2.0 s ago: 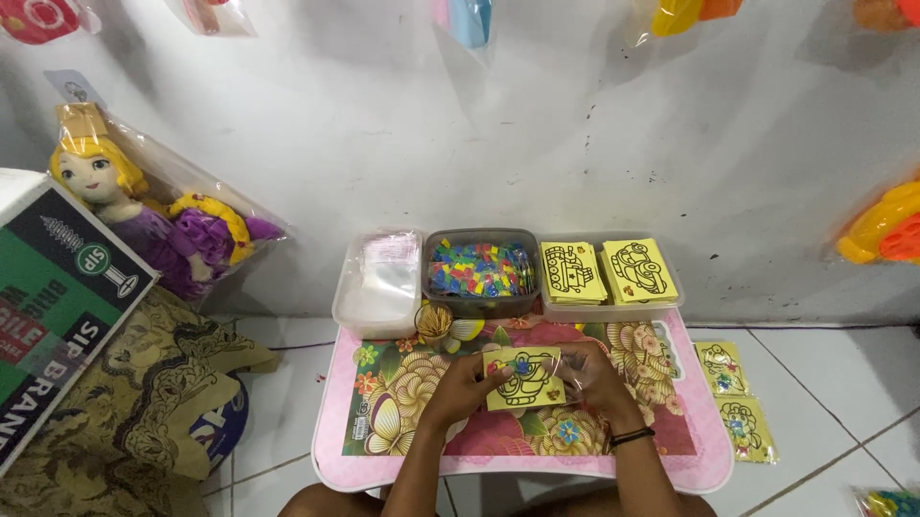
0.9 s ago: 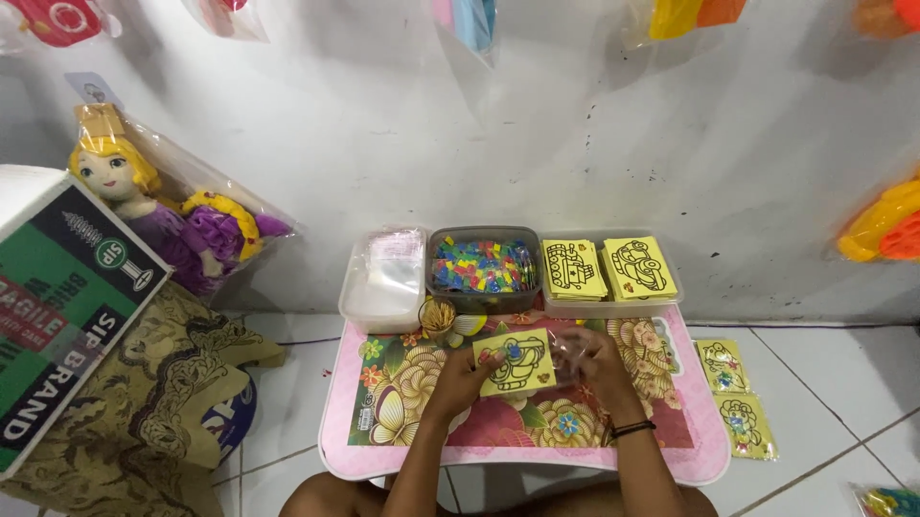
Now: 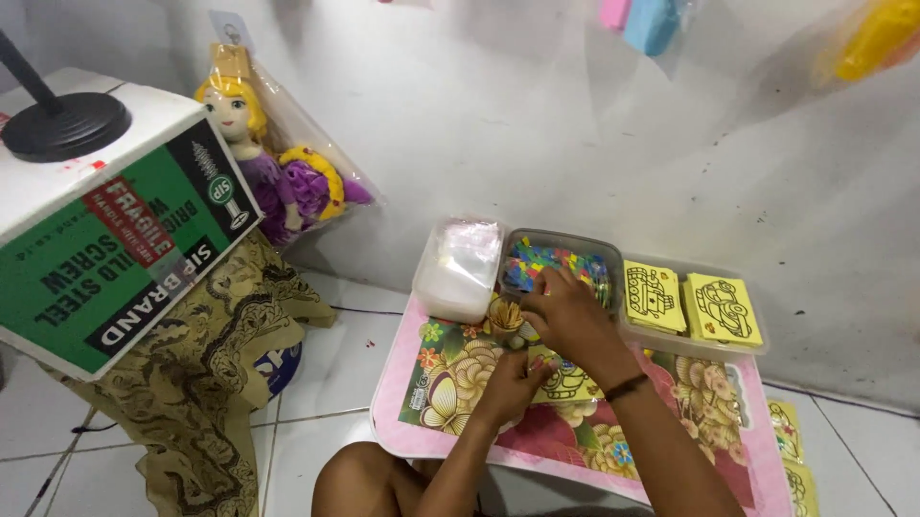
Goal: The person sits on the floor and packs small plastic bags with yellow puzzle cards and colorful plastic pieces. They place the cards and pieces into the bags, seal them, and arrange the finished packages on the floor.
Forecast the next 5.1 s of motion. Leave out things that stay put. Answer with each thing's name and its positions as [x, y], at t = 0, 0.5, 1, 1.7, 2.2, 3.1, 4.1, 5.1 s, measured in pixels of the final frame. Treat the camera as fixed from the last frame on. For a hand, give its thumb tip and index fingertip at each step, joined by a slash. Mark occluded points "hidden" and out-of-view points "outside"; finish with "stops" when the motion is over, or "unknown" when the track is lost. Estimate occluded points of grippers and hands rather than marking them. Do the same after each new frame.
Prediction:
bagged yellow car card with colorful pieces: [566, 379] [556, 376] [556, 377] [558, 379] [564, 366] stops
thin wooden stick: hidden hidden hidden [503, 285] [591, 299] [603, 358] hidden hidden
left hand: [553, 365]/[535, 387] [550, 362]/[539, 378] [550, 360]/[538, 378] [553, 363]/[542, 377] [552, 360]/[540, 379] [545, 361]/[541, 373] [550, 355]/[547, 364] [553, 357]/[548, 363]
right hand: [524, 312]/[530, 316] [512, 304]/[514, 306] [513, 299]/[509, 301] [517, 303]/[512, 298] [598, 304]/[593, 295] [600, 373]/[599, 366] [624, 356]/[604, 365] [628, 353]/[590, 353]

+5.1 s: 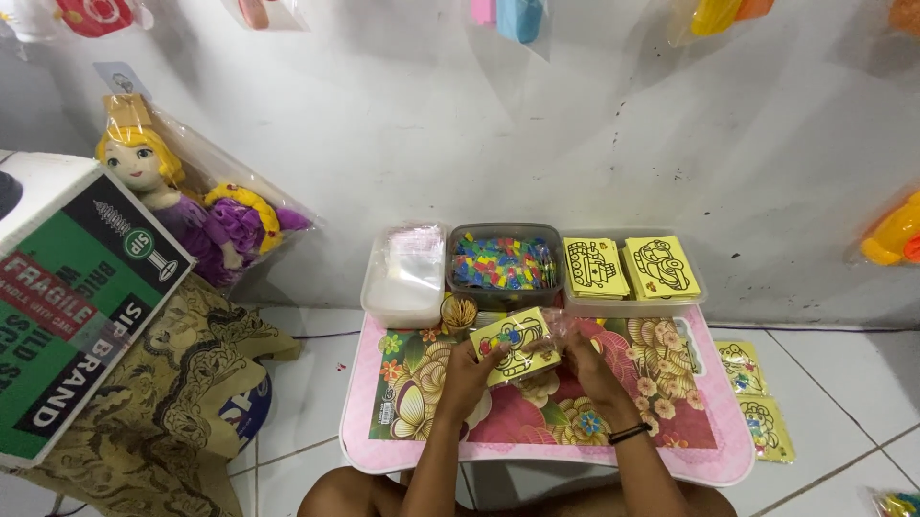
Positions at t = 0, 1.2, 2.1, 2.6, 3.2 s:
bagged yellow car card with colorful pieces: [516, 346] [532, 381] [539, 387] [541, 388] [533, 379]
left hand: [506, 346]/[504, 352] [510, 357]/[503, 316] [506, 348]/[513, 357] [508, 348]/[511, 363] [500, 343]/[508, 351]
right hand: [577, 327]/[545, 334] [563, 360]/[556, 335] [560, 354]/[555, 361] [568, 348]/[561, 365] [558, 358]/[559, 333]

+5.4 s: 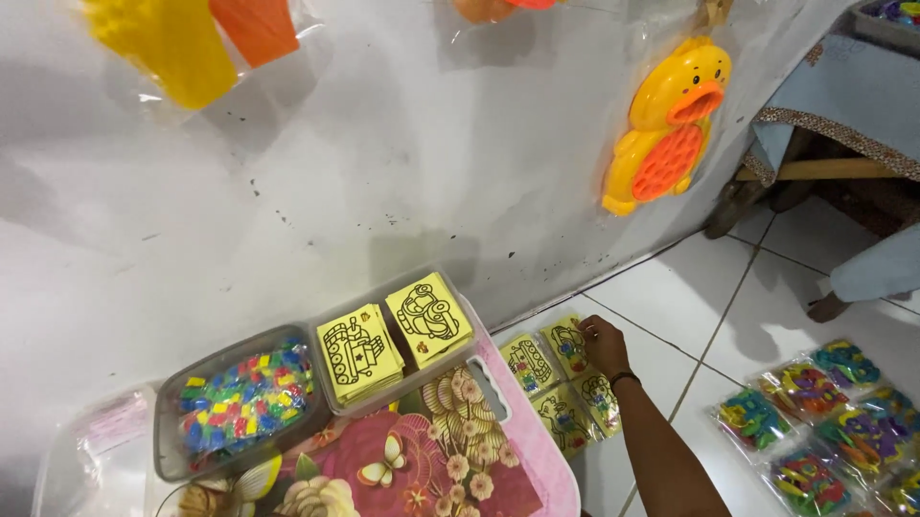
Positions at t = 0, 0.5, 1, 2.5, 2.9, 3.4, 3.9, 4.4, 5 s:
bagged yellow car card with colorful pieces: [569, 345] [568, 341] [561, 373] stops
small clear plastic bag: hidden hidden hidden hidden [74, 488] outside [62, 513] outside outside
right hand: [592, 329]/[581, 326] [591, 338]/[580, 325] [578, 369]/[576, 355] outside outside outside [96, 480]/[95, 457] outside outside

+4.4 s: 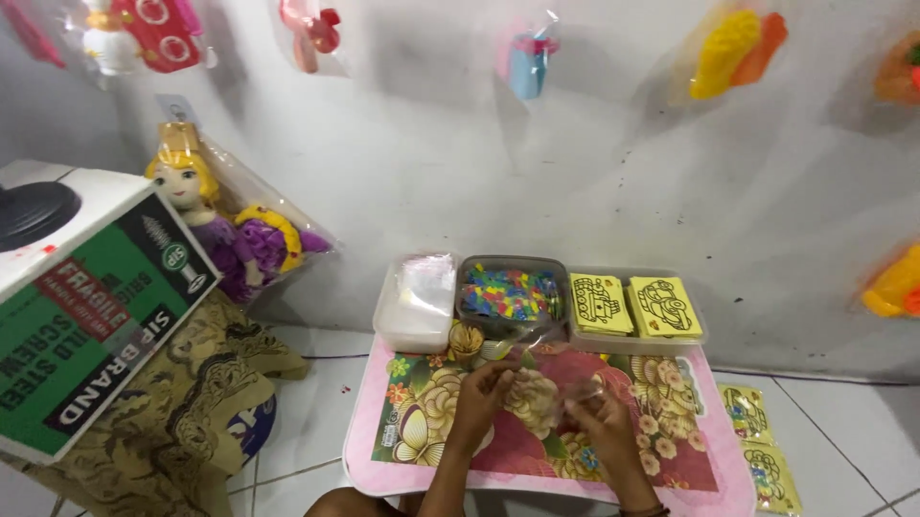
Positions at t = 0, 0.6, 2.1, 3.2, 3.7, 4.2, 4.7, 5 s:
yellow tank picture card: [599, 303] [599, 303] [587, 298] [590, 347] [580, 351] [575, 353] [575, 364] [569, 371]
small clear plastic bag: [539, 366] [538, 400] [535, 391] [522, 399] [524, 401] [527, 397] [536, 404] [538, 408]
left hand: [512, 376]/[520, 368] [539, 388]/[529, 389] [533, 383]/[529, 386] [528, 376]/[531, 381] [536, 387]/[535, 388] [535, 386]/[539, 396] [532, 378]/[536, 395] [537, 384]/[537, 396]
right hand: [569, 407]/[569, 392] [551, 388]/[549, 391] [599, 326]/[591, 304] [624, 355]/[622, 343] [609, 356]/[609, 343] [605, 357]/[610, 340] [604, 358]/[604, 338] [596, 360]/[595, 337]

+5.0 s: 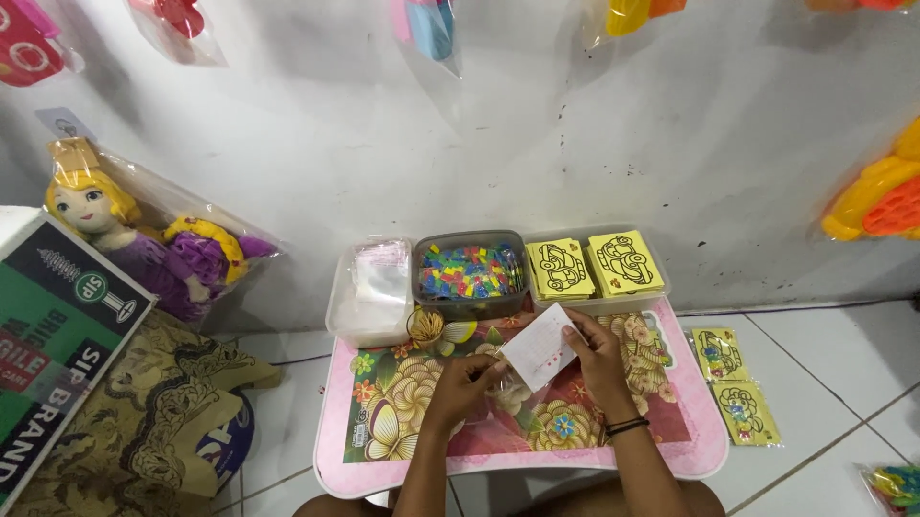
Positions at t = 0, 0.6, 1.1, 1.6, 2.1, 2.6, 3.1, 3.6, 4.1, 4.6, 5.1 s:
yellow tank picture card: [542, 346] [533, 373] [548, 366] [541, 338] [528, 346] [521, 348] [515, 347] [508, 350] [515, 353] [513, 343] [511, 344]
small clear plastic bag: [509, 392] [515, 399] [509, 383] [486, 351] [492, 359] [507, 354] [509, 350] [508, 350] [515, 353] [510, 344] [509, 346]
left hand: [505, 367]/[507, 380] [508, 386]/[506, 384] [490, 357]/[514, 371] [455, 344]/[471, 339] [486, 352]/[485, 381] [478, 346]/[496, 358] [494, 358]/[503, 364] [495, 355]/[499, 363] [499, 361]/[504, 350] [496, 358]/[502, 362] [496, 360]/[503, 368]
right hand: [564, 333]/[562, 309] [545, 350]/[540, 334] [556, 346]/[554, 319] [575, 352]/[572, 351] [559, 349]/[549, 342] [555, 337]/[562, 313] [553, 341]/[552, 330] [551, 342]/[548, 335] stops

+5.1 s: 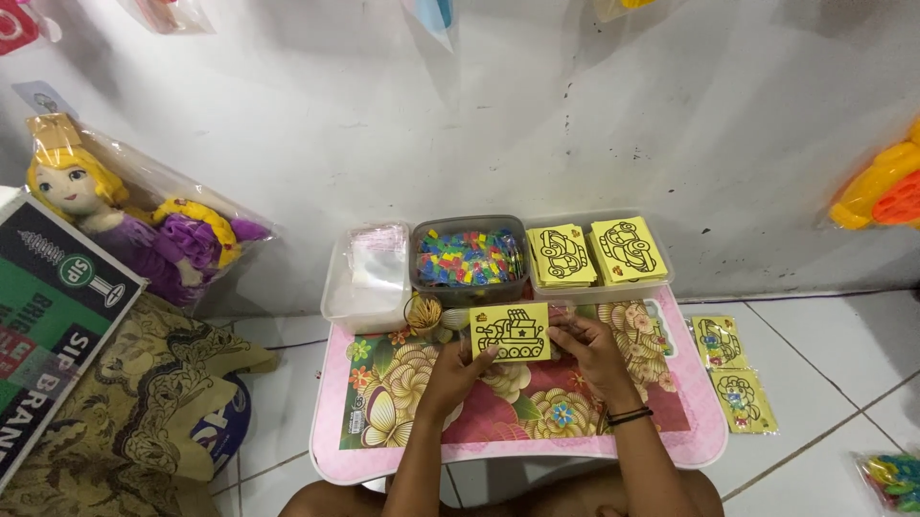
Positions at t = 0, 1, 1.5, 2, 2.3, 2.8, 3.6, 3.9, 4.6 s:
yellow tank picture card: [510, 333] [497, 336] [499, 336] [500, 335] [497, 337] [499, 339] [493, 341] stops
left hand: [496, 349]/[502, 357] [496, 346]/[501, 362] [497, 349]/[504, 356] [495, 351]/[500, 349] [490, 349]/[489, 332] [486, 346]/[491, 335] [477, 343]/[483, 336] stops
right hand: [551, 329]/[547, 325] [549, 336]/[539, 329] [553, 328]/[544, 326] [555, 328]/[542, 330] [557, 328]/[545, 331] [559, 334]/[547, 324] [493, 268]/[486, 262] [440, 270]/[436, 268] [438, 266]/[442, 270]

